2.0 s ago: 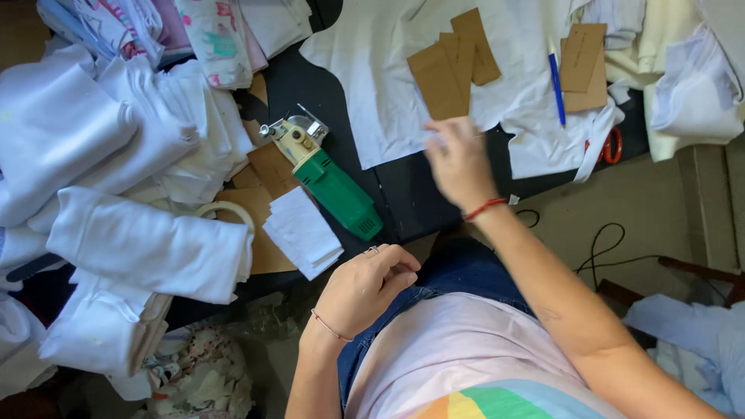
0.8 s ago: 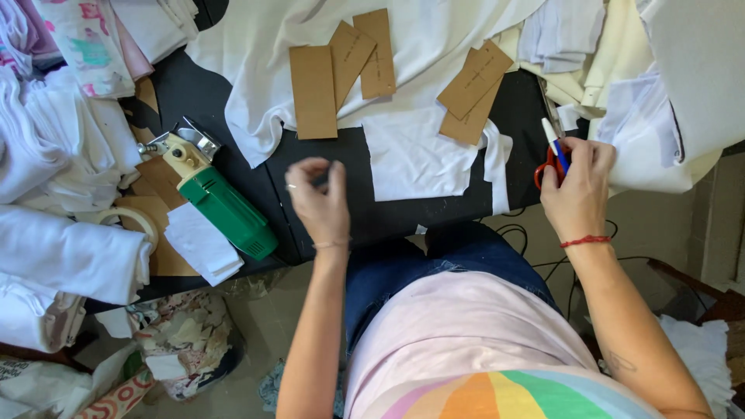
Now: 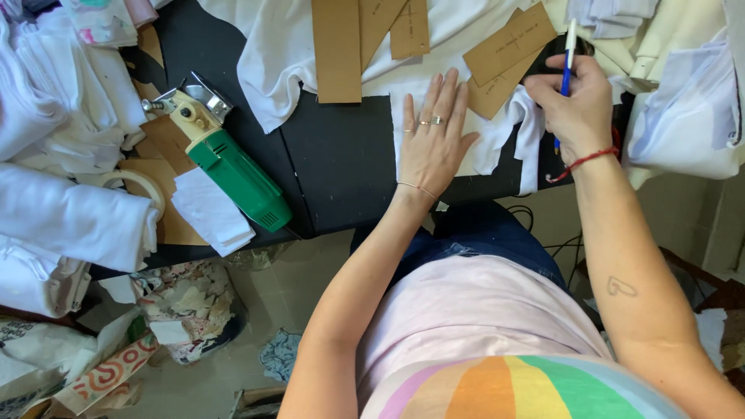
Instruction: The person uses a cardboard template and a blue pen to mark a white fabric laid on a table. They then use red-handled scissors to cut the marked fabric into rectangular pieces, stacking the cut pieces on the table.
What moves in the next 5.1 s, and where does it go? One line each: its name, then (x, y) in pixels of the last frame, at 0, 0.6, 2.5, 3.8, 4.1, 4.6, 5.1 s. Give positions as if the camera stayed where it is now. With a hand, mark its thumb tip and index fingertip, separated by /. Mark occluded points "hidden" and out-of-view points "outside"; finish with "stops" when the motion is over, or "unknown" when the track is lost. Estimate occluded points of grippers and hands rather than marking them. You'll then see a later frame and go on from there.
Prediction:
blue pen: (568, 64) (680, 30) hidden (422, 119) (422, 119) (472, 89) (448, 97)
narrow cardboard template: (338, 50) (335, 44) (137, 151) (407, 145) (409, 145) stops
wide cardboard template: (509, 43) (621, 23) (549, 57) stops
left hand: (479, 132)/(463, 84) (362, 89)/(331, 47) (164, 156)/(141, 150) (390, 158)/(394, 151) (400, 164)/(404, 146) (412, 169)/(418, 125) (416, 179)/(421, 117)
right hand: (530, 84)/(548, 64) (630, 40)/(705, 0) (593, 35)/(591, 22) (415, 138)/(430, 114) (415, 137)/(429, 113) (446, 88)/(454, 84) (428, 93)/(435, 93)

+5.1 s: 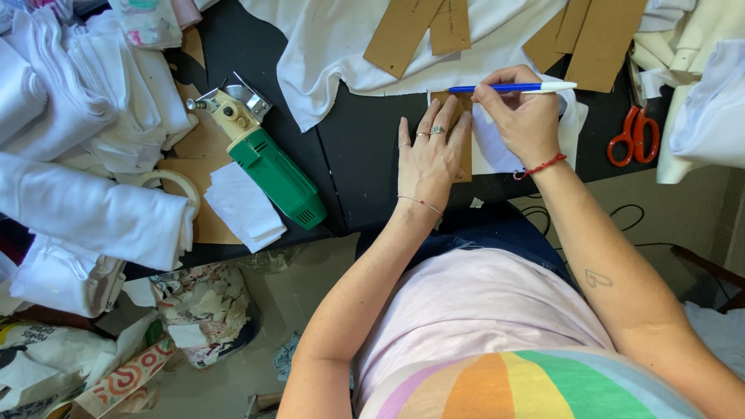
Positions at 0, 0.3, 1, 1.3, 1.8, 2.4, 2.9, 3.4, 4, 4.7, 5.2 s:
blue pen: (512, 87) (532, 97) (510, 147) (496, 145) (510, 137) (526, 208) (497, 135) (546, 131) (542, 130) (549, 84) (595, 96)
narrow cardboard template: (454, 136) (453, 136) (457, 134) (454, 135) (455, 135) (455, 135) (454, 141) (496, 135) stops
left hand: (456, 175)/(467, 112) (455, 166)/(465, 110) (457, 179)/(463, 104) (456, 176)/(461, 104) (459, 178)/(465, 103) (462, 177)/(463, 106) (441, 174)/(438, 147) (430, 164)/(435, 149) (481, 164)/(500, 127) (495, 136)/(511, 107) (494, 131)/(512, 100)
right hand: (479, 86)/(486, 86) (500, 92)/(505, 89) (495, 137)/(492, 125) (485, 137)/(483, 124) (496, 131)/(495, 117) (503, 194)/(500, 197) (481, 151)/(486, 145) (516, 145)/(525, 138) (516, 146)/(523, 138) (525, 77)/(524, 75) (564, 89)/(564, 84)

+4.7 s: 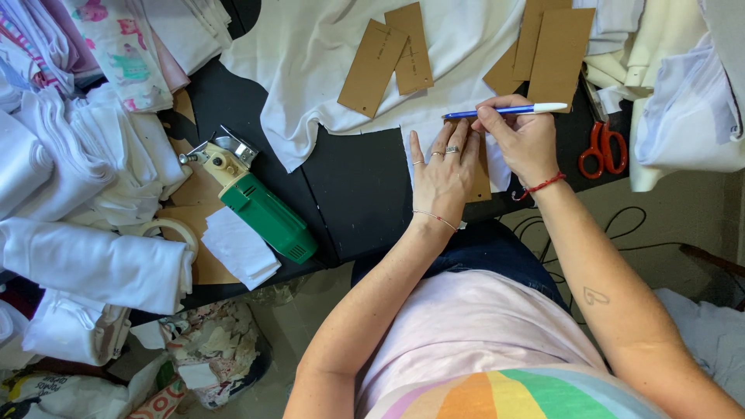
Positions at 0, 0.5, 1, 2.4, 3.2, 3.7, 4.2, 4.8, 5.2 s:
blue pen: (505, 111) (546, 119) (534, 236) (558, 138) stops
red-handled scissors: (601, 128) (601, 128) (601, 128) (506, 269) (459, 231) (456, 216) (454, 206) (450, 184) (450, 179)
large white fabric: (425, 81) (425, 81) (425, 81) (425, 81) (414, 114) (411, 110) (412, 108) (410, 104) (410, 100)
narrow cardboard template: (471, 158) (471, 158) (466, 158) (357, 169) stops
left hand: (464, 161)/(476, 133) (463, 156)/(476, 127) (470, 158)/(476, 124) (436, 207)/(432, 208) (436, 201)/(434, 202) (433, 200)/(437, 196) (428, 197)/(432, 195) (413, 191)/(417, 190) (404, 187)/(409, 187)
right hand: (481, 107)/(481, 104) (518, 115)/(518, 110) (518, 221)/(520, 216) (495, 297)/(499, 281) (442, 254)/(446, 245) (442, 231)/(441, 233) (441, 219)/(439, 222) (437, 197)/(437, 203) (433, 193)/(439, 200)

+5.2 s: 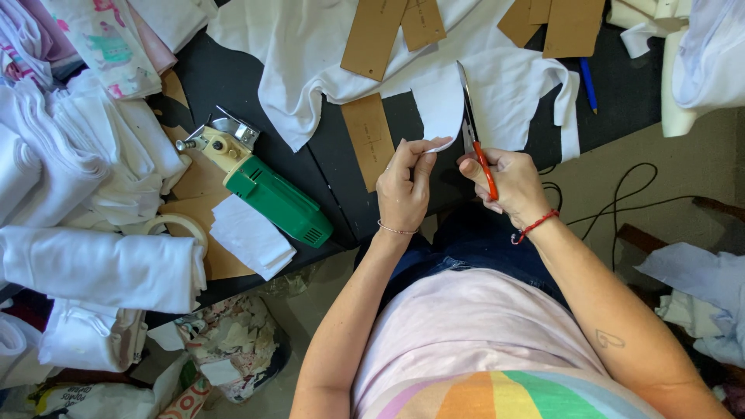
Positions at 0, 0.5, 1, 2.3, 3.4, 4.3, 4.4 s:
red-handled scissors: (475, 141) (473, 123) (535, 225) (517, 169) (516, 144) (546, 95) (552, 85)
large white fabric: (428, 54) (429, 53) (429, 58) (439, 53) (449, 45) outside outside
left hand: (431, 151)/(438, 151) (423, 154)/(428, 153) (478, 163)/(476, 159) (506, 145)/(508, 141) (488, 137)/(491, 135) (478, 141)/(487, 133) (481, 144)/(491, 135)
right hand: (461, 156)/(465, 166) (461, 139)/(462, 154) (526, 243)/(519, 238) (501, 187)/(500, 188) (501, 159)/(501, 165) (554, 104)/(536, 128) (561, 101)/(551, 118)

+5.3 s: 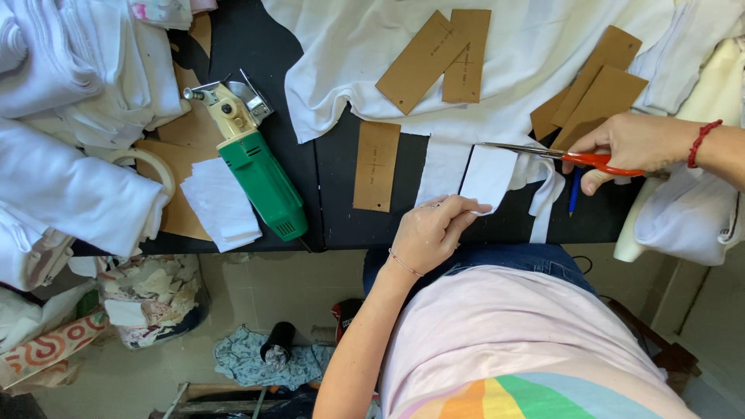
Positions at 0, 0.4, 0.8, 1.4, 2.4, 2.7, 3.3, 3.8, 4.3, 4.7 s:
red-handled scissors: (559, 155) (539, 152) (546, 158) (514, 150) (504, 152) (487, 150) (498, 191) (454, 275) (441, 278) (438, 278)
white fabric rectangle: hidden hidden hidden (447, 179) (442, 184) (439, 185) (374, 201) (312, 220) (306, 225) (302, 230)
white fabric rectangle: (489, 177) (491, 181) (484, 193) (481, 202) stops
left hand: (472, 214)/(477, 212) (478, 217)/(489, 212) (472, 219)/(475, 214) (437, 205)/(423, 192) (435, 209)/(422, 194) (438, 211)/(419, 205) (383, 202)/(386, 177) (322, 194)/(333, 161) (317, 198)/(328, 164) (316, 199)/(328, 167)
right hand: (582, 194)/(565, 175) (557, 188)/(543, 166) (560, 191)/(550, 175) (524, 186)/(515, 166) (519, 189)/(510, 165) (502, 185)/(492, 166) (533, 240)/(485, 216) (493, 337)/(441, 290) (478, 339)/(433, 291) (470, 341)/(428, 290)

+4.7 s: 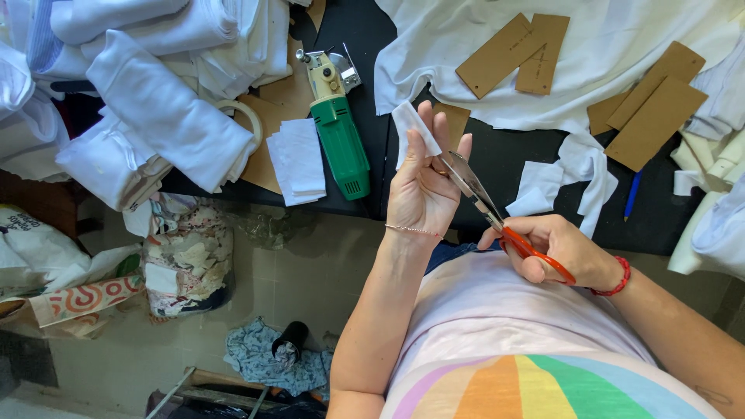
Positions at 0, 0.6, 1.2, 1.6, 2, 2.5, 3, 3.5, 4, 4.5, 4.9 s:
red-handled scissors: (501, 227) (488, 203) (517, 181) (687, 152) (698, 172) (597, 190) (543, 243) (542, 247) (535, 234) (536, 212) (564, 198)
white fabric rectangle: (414, 130) (429, 137) (464, 144) (495, 155) stops
white fabric rectangle: (536, 189) (536, 189) (536, 189) (536, 189) (547, 194) (501, 131) (427, 136) (430, 140) (448, 147) (466, 156) (466, 173)
left hand: (411, 131)/(423, 108) (444, 140)/(447, 120) (488, 152)/(487, 143) (466, 229)/(449, 222) (533, 184)/(531, 172) (474, 132)/(488, 121) (438, 141)/(443, 122) (442, 140)/(446, 119) (474, 149)/(463, 132) (499, 162)/(475, 152) (489, 186)/(462, 160)
right hand: (530, 277)/(485, 245) (497, 249)/(472, 218) (530, 222)/(494, 201) (692, 190)/(630, 178) (689, 208)/(646, 190) (604, 227)/(564, 204) (569, 291)/(518, 266) (583, 297)/(516, 269) (580, 289)/(507, 251) (575, 269)/(510, 228) (561, 240)/(536, 213)

